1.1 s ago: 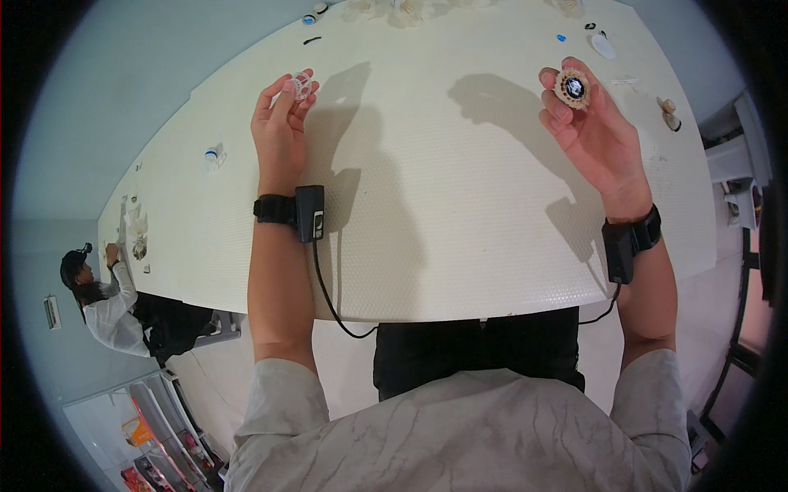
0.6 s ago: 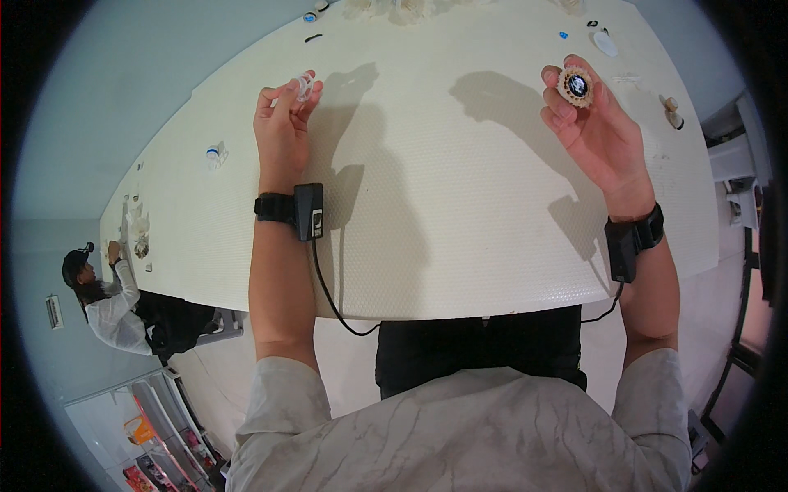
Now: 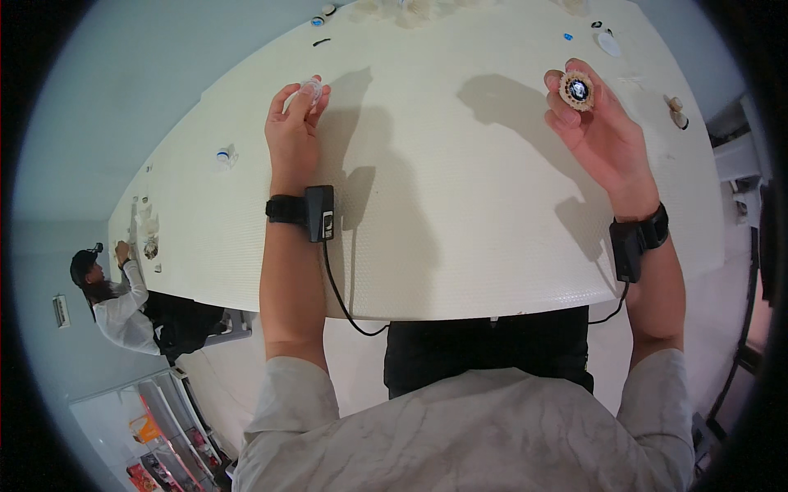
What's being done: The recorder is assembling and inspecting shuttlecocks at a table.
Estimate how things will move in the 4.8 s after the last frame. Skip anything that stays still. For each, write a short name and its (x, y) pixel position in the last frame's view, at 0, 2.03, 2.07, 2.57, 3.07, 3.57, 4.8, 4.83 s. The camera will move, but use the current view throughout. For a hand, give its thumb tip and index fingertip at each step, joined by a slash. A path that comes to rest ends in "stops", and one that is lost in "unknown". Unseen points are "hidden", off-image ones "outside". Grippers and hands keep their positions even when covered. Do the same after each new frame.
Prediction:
white shuttlecock base with beige rim and black sticker: (576, 90) (569, 89) (570, 91) (575, 88) (521, 153) (512, 171) (516, 176) (516, 176)
clear plastic spoked ring: (311, 92) (287, 108) (287, 95) stops
left hand: (306, 86)/(298, 81) (282, 98)/(283, 84) (291, 99)/(294, 84) (280, 97)/(263, 81) (484, 177)/(476, 126) (495, 182)/(500, 142) (504, 204)/(502, 142) (504, 202)/(502, 141)
right hand: (604, 84)/(562, 61) (600, 84)/(559, 62) (597, 85)/(557, 62) (601, 90)/(563, 61) (537, 162)/(504, 132) (537, 180)/(500, 139) (543, 183)/(511, 153) (542, 182)/(511, 153)

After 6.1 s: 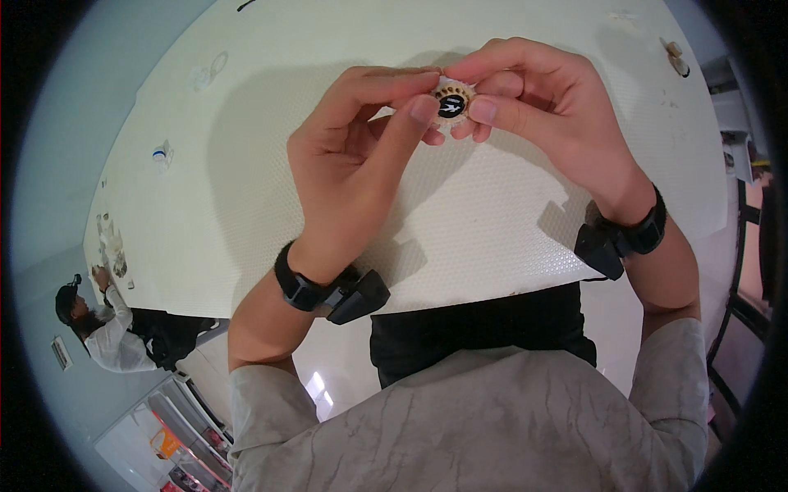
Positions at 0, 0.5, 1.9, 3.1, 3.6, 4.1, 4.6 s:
white shuttlecock base with beige rim and black sticker: (452, 102) (448, 100) (460, 121) (460, 123) (462, 147) (454, 135) (460, 136)
left hand: (433, 103)/(436, 82) (450, 117)/(435, 130) (447, 123)/(446, 152) (439, 116)/(448, 157) (431, 108)/(447, 181) (433, 107)/(453, 163) (432, 110)/(464, 156)
right hand: (481, 102)/(450, 75) (469, 101)/(439, 84) (478, 93)/(440, 96) (466, 145)/(433, 108) (473, 171)/(445, 121) (471, 143)/(439, 112) (482, 127)/(460, 122)

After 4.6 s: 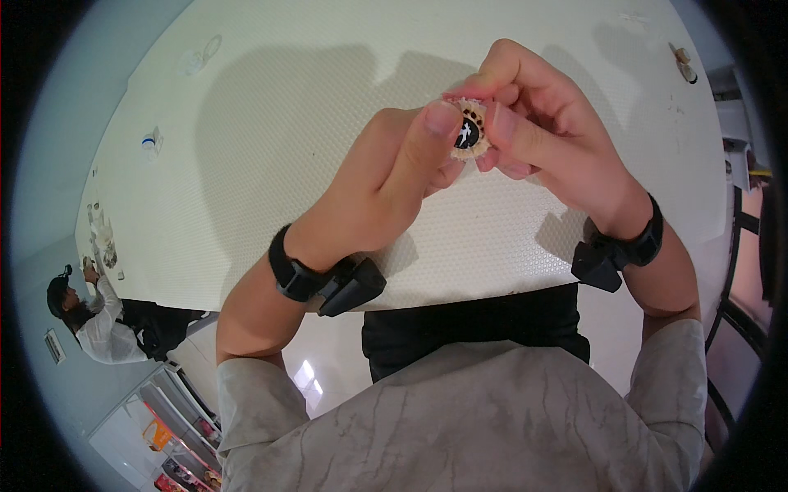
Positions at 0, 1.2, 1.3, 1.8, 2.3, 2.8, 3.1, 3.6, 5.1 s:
white shuttlecock base with beige rim and black sticker: (468, 128) (467, 111) (462, 112) (473, 115) (466, 136) (461, 114) (471, 121) (466, 131) (468, 131)
left hand: (440, 99)/(469, 149) (439, 77)/(456, 151) (438, 75)/(449, 149) (449, 85)/(440, 159) (460, 89)/(425, 168) (440, 72)/(457, 157) (437, 74)/(453, 164) (460, 98)/(438, 173) (457, 91)/(437, 172)
right hand: (494, 120)/(469, 113) (469, 145)/(454, 92) (466, 146)/(451, 94) (466, 146)/(457, 103) (459, 163)/(467, 128) (451, 152)/(448, 102) (460, 151)/(456, 108) (465, 162)/(458, 121) (471, 163)/(465, 124)

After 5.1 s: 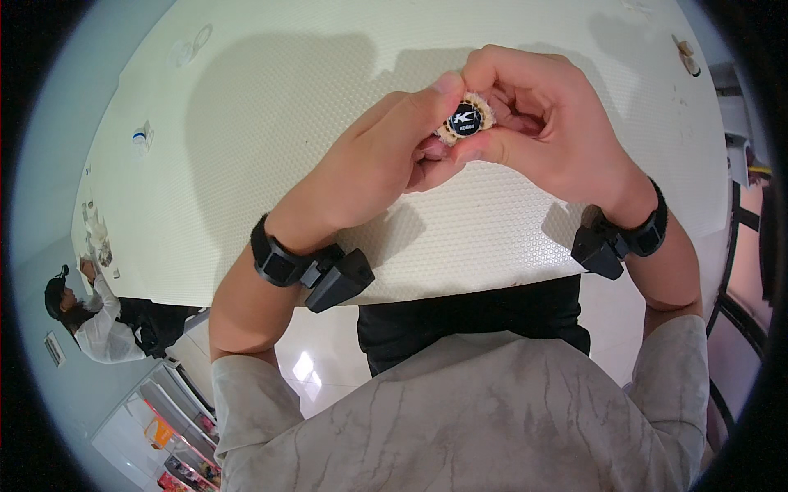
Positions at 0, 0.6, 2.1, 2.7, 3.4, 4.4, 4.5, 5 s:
white shuttlecock base with beige rim and black sticker: (465, 118) (458, 111) (455, 102) (457, 122) (449, 96) (448, 102) (447, 100) (452, 104)
left hand: (454, 76)/(434, 161) (441, 59)/(465, 123) (425, 54)/(442, 142) (445, 80)/(442, 159) (426, 65)/(452, 127) (422, 81)/(448, 131) (419, 82)/(449, 124) (436, 74)/(427, 149)
right hand: (469, 152)/(463, 111) (469, 122)/(438, 76) (469, 117)/(437, 77) (451, 145)/(455, 112) (465, 121)/(436, 72) (446, 125)/(436, 86) (455, 122)/(434, 79) (451, 138)/(429, 86)

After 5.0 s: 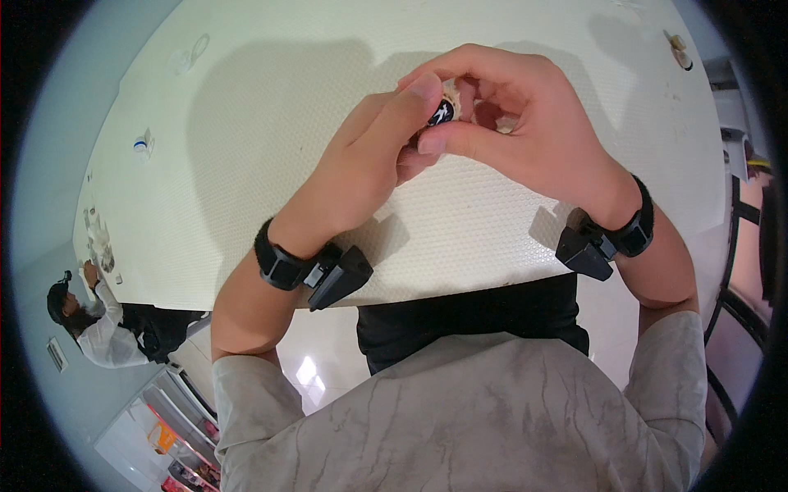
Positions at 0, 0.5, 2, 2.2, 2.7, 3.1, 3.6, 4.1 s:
white shuttlecock base with beige rim and black sticker: (443, 108) (443, 119) (463, 124) (464, 118) (467, 122) (467, 123) (466, 117) (459, 115)
left hand: (426, 78)/(419, 153) (423, 83)/(410, 158) (481, 146)/(449, 164) (477, 141)/(442, 161) (480, 143)/(431, 167) (481, 147)/(426, 174) (479, 145)/(435, 167) (476, 134)/(438, 158)
right hand: (443, 141)/(420, 91) (442, 146)/(429, 107) (520, 126)/(493, 104) (512, 129)/(491, 98) (519, 112)/(501, 98) (517, 121)/(498, 92) (523, 118)/(500, 97) (523, 113)/(491, 100)

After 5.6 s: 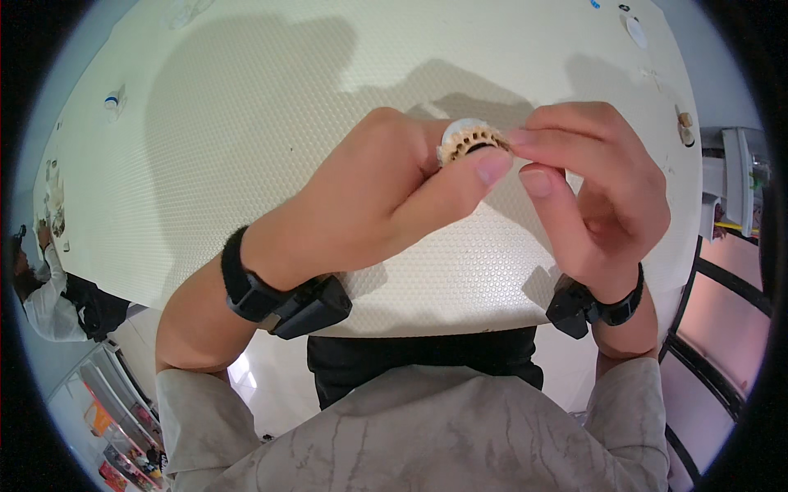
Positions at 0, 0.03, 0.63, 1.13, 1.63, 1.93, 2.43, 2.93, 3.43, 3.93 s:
white shuttlecock base with beige rim and black sticker: (473, 140) (475, 145) (481, 168) (495, 131) (502, 127) (509, 126) (497, 130) (502, 140) (500, 130) (496, 139)
left hand: (501, 160)/(444, 197) (501, 166)/(443, 198) (495, 171)/(457, 217) (477, 131)/(470, 156) (469, 173)/(487, 86) (482, 180)/(493, 85) (456, 159)/(488, 90) (469, 161)/(504, 92) (455, 154)/(489, 104) (452, 167)/(480, 119)
right hand: (536, 170)/(523, 128) (535, 173)/(522, 127) (499, 216)/(479, 133) (510, 160)/(500, 103) (518, 154)/(517, 101) (518, 152)/(520, 99) (516, 149)/(506, 100) (531, 122)/(502, 104) (515, 144)/(496, 96) (502, 157)/(499, 116)

